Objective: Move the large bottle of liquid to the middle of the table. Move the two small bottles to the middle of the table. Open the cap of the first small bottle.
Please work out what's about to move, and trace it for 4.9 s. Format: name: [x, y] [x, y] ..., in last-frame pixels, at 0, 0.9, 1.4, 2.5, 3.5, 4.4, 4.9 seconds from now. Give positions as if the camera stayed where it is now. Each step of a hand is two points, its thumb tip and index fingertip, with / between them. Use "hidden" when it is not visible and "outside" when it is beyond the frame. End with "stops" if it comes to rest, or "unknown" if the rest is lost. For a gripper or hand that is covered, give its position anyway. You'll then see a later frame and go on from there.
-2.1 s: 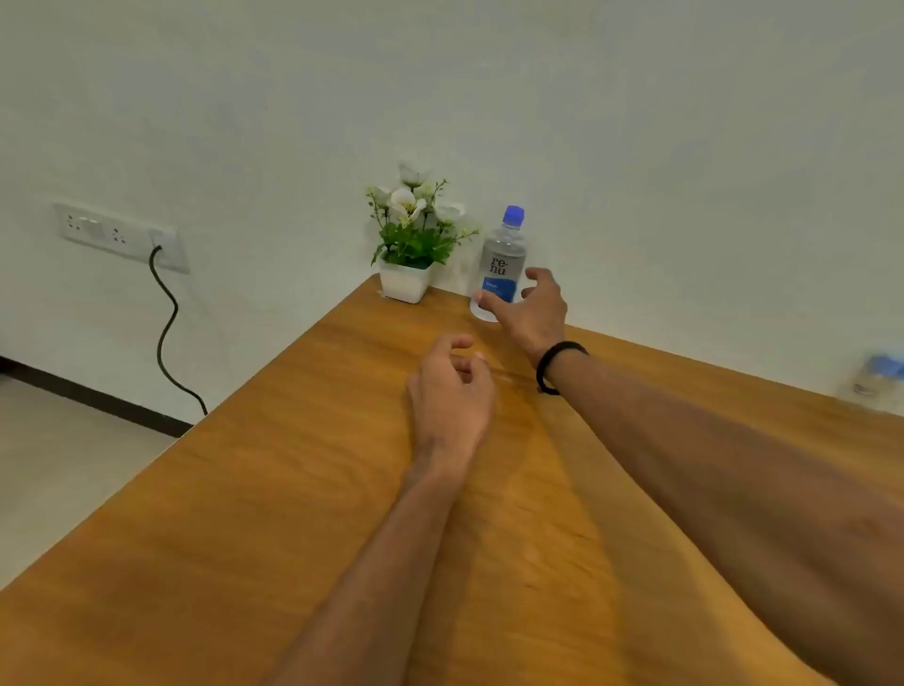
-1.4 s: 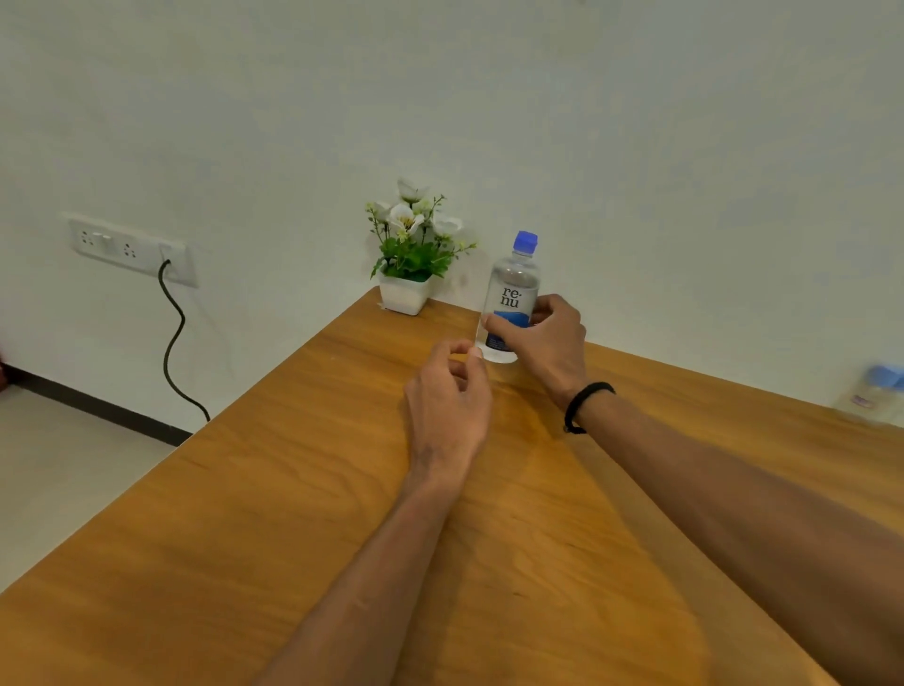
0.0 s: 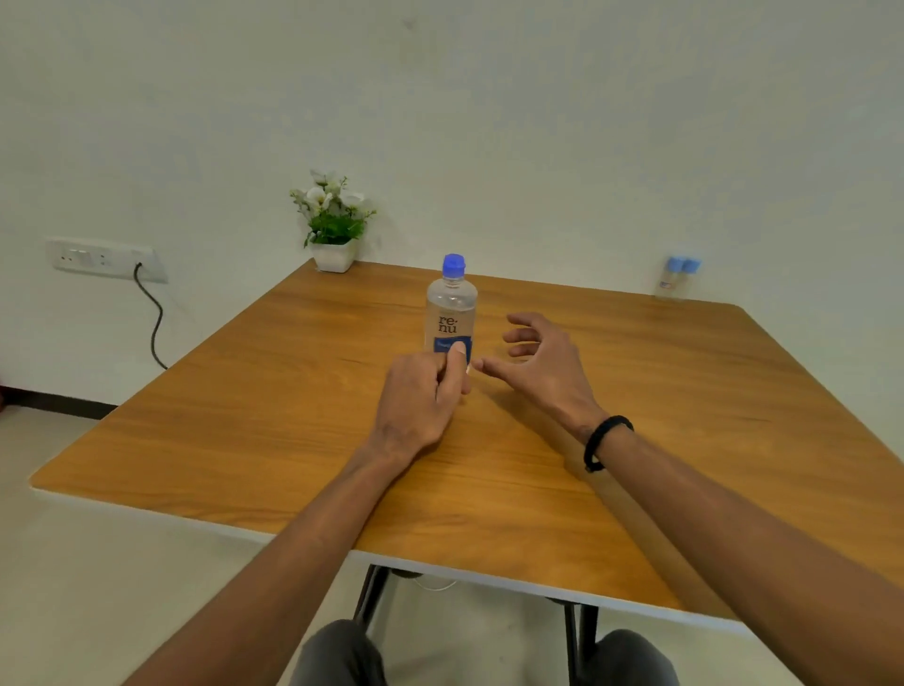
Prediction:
small clear bottle with red and blue label: [667, 283] [667, 283] [667, 283] [557, 352] [569, 353] [563, 366] [556, 366]
small clear bottle with white label: [684, 284] [684, 284] [681, 282] [585, 350] hidden [587, 345] [587, 345]
small light blue cap: [674, 265] [674, 265] [673, 267] [562, 325] [571, 315] [557, 327] [555, 328]
small light blue cap: [691, 266] [691, 266] [688, 266] [591, 323] stops
left hand: [459, 342]/[470, 388] [662, 286]/[645, 277] [670, 283]/[659, 273] [563, 354]/[550, 334] [546, 321]/[553, 312] [552, 329]/[561, 318] [547, 317]/[548, 306]
right hand: [473, 357]/[510, 311] [692, 294]/[710, 281] [677, 294]/[691, 276] [580, 344]/[591, 322] [575, 336]/[570, 336] [570, 351]/[546, 350] [564, 351]/[552, 346]

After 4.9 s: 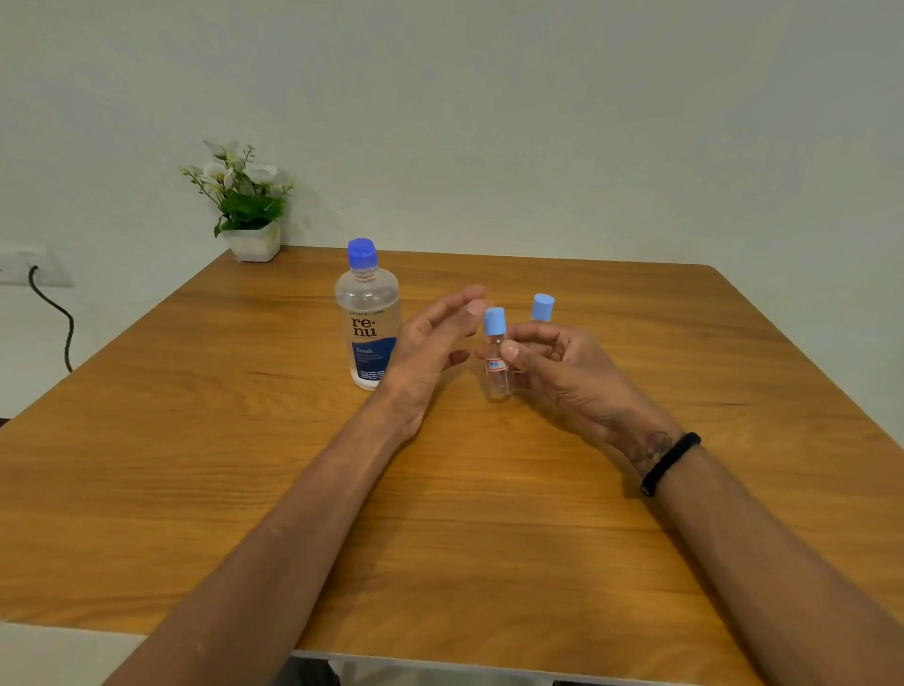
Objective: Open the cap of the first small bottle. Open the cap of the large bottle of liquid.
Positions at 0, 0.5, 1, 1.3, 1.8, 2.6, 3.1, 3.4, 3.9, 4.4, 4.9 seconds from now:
dark blue bottle cap: [362, 253] [362, 253] [362, 253] [362, 253] [362, 253] [362, 253] [362, 253] [362, 253] [335, 219] [308, 348] [319, 365]
small clear bottle with red and blue label: [497, 368] [499, 368] [498, 373] [502, 368] [508, 346] stops
small light blue cap: [494, 321] [493, 323] [487, 328] [483, 332] [464, 322] [466, 361] [466, 367] stops
left hand: [483, 309]/[485, 293] [495, 332]/[486, 298] [503, 334]/[482, 312] [505, 334]/[491, 310] [487, 311]/[465, 308] [493, 356]/[472, 333] [466, 328]/[464, 296] [362, 255]/[332, 219] [344, 214]/[334, 193] [329, 341]/[307, 339] [281, 328]/[283, 318]
right hand: [505, 349]/[495, 340] [501, 354]/[495, 340] [495, 364]/[496, 342] [493, 357]/[497, 341] [500, 349]/[512, 321] [501, 348]/[516, 323] [519, 308]/[540, 288] [382, 291]/[406, 244] [350, 301]/[392, 241] [358, 336]/[398, 267] [526, 271]/[527, 250]

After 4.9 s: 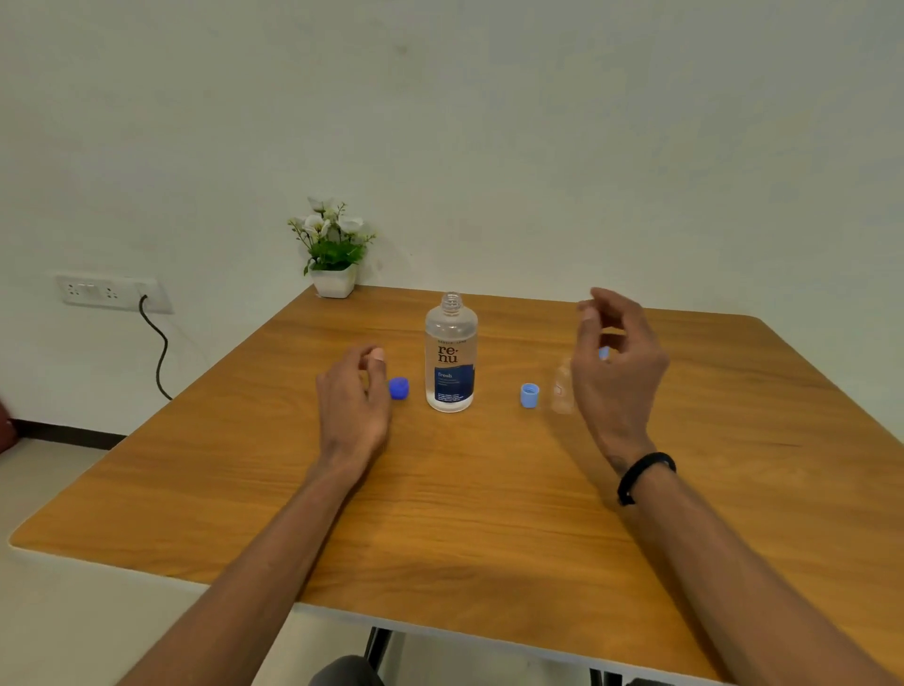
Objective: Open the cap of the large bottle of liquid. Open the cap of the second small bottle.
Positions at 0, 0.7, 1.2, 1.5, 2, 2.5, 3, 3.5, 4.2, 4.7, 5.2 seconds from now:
small clear bottle with white label: [595, 374] [595, 374] [595, 374] [595, 374] [585, 328] [648, 340] [645, 382] [635, 381] [630, 370] [624, 380] [635, 369]
small light blue cap: [605, 354] [605, 354] [605, 354] [520, 315] [609, 337] [692, 321] [626, 341] [605, 349] [602, 359] [596, 374] [550, 351]
left hand: [378, 352]/[376, 345] [583, 346]/[579, 356] [546, 348]/[543, 378] [548, 351]/[540, 384] [556, 350]/[550, 380] [555, 336]/[557, 343] [601, 360]/[610, 360] [594, 363]/[598, 341] [577, 372]/[588, 344] [584, 359]/[579, 363] [524, 339]/[542, 334]
right hand: [595, 312]/[596, 295] [592, 366]/[599, 356] [530, 321]/[547, 315] [502, 342]/[492, 323] [591, 346]/[604, 336] [660, 342]/[657, 333] [621, 354]/[603, 352] [619, 361]/[582, 371] [616, 383]/[606, 363] [597, 399]/[606, 374] [614, 366]/[628, 337]

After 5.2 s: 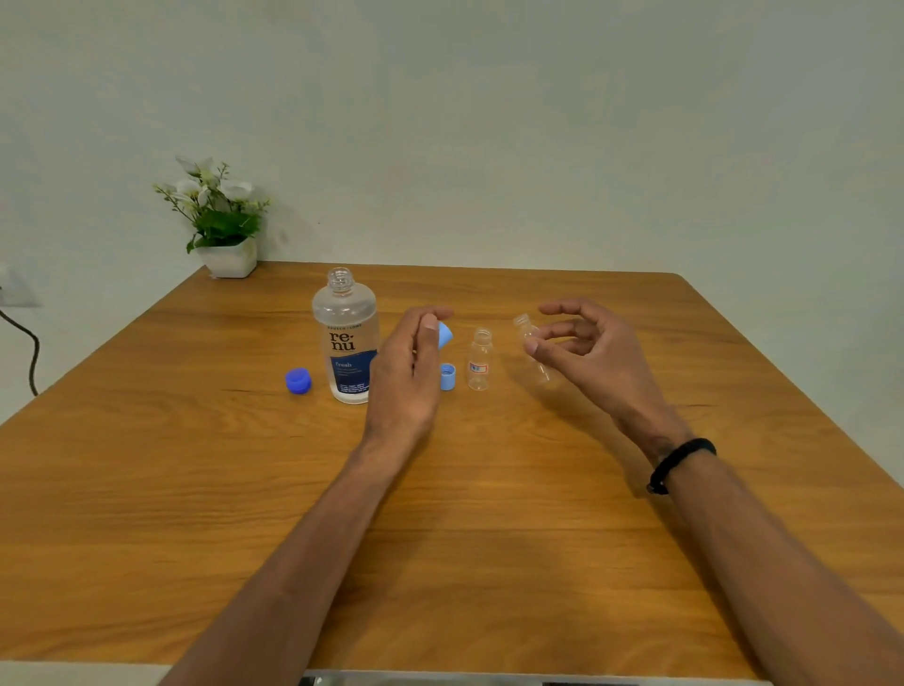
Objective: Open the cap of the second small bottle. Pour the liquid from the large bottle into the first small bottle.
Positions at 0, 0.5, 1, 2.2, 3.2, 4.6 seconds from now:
large clear Renu bottle: [347, 341] [347, 341] [347, 341] [347, 341] [347, 338] [621, 322]
small clear bottle with white label: [535, 348] [530, 355] [511, 370] [473, 401] [321, 409] [557, 340]
small light blue cap: [444, 334] [442, 342] [434, 348] [439, 361] stops
left hand: [425, 318]/[447, 310] [449, 343]/[439, 316] [437, 352]/[435, 328] [508, 394]/[469, 365] [343, 417]/[323, 398] [562, 354]/[543, 315]
right hand: [527, 340]/[541, 307] [528, 345]/[532, 313] [509, 377]/[518, 349] [541, 292]/[532, 304] [317, 360]/[371, 297] [590, 340]/[633, 290]

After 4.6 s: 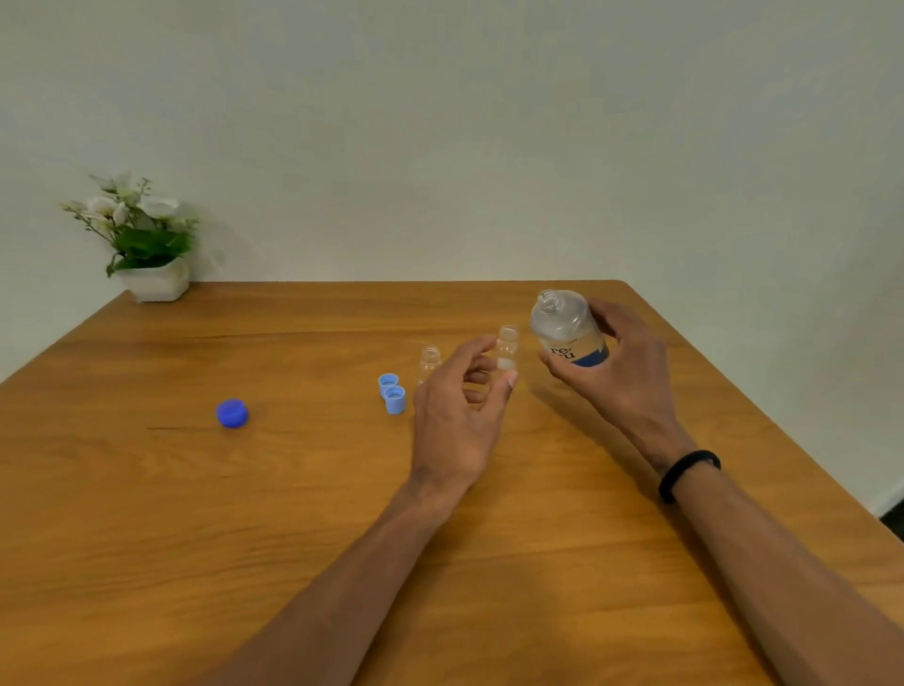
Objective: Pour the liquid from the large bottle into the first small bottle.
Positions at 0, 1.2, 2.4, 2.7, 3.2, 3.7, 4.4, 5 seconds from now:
small clear bottle with white label: [506, 355] [507, 367] [506, 372] [505, 374] stops
left hand: [512, 369]/[491, 330] [512, 379]/[492, 339] [510, 384]/[492, 348] stops
right hand: [539, 353]/[578, 300] [545, 375]/[564, 310] [554, 376]/[563, 309] stops

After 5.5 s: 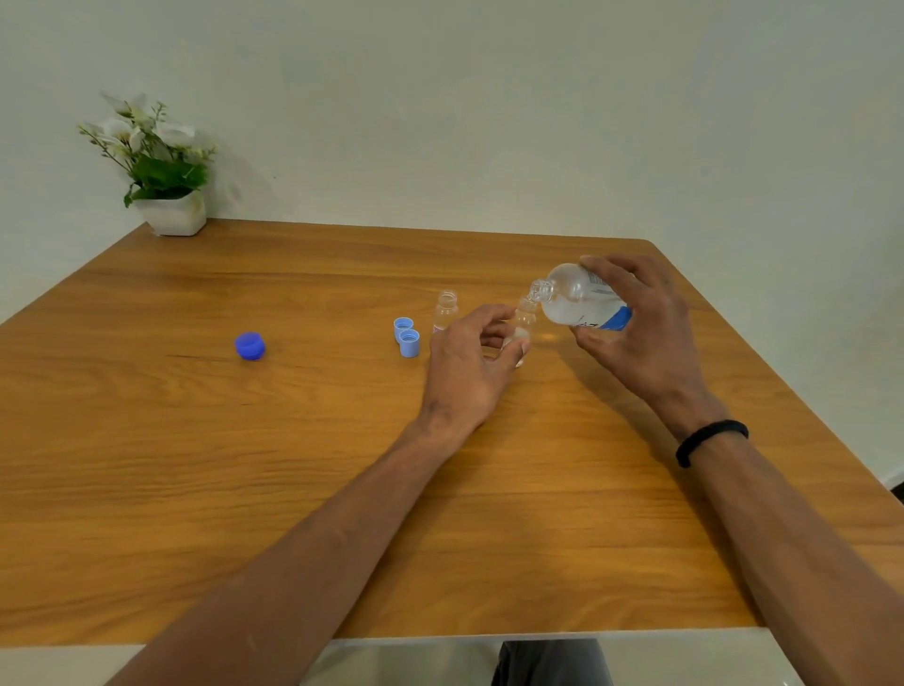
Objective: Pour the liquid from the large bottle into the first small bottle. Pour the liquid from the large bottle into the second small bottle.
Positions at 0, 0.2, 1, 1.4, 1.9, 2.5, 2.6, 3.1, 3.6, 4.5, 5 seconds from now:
left hand: [524, 336]/[508, 301] [524, 337]/[508, 301] [523, 336]/[507, 302] [523, 334]/[508, 302] [522, 334]/[508, 302] [524, 334]/[509, 301] [525, 334]/[508, 301] [525, 334]/[511, 301] [523, 333]/[508, 298] [526, 341]/[513, 314] [485, 307]/[444, 284]
right hand: [576, 329]/[588, 261] [577, 329]/[588, 262] [579, 329]/[588, 262] [577, 328]/[589, 261] [579, 328]/[589, 261] [578, 328]/[589, 261] [578, 329]/[589, 261] [578, 328]/[588, 260] [571, 330]/[587, 262] [566, 301]/[604, 257] [572, 297]/[612, 257]

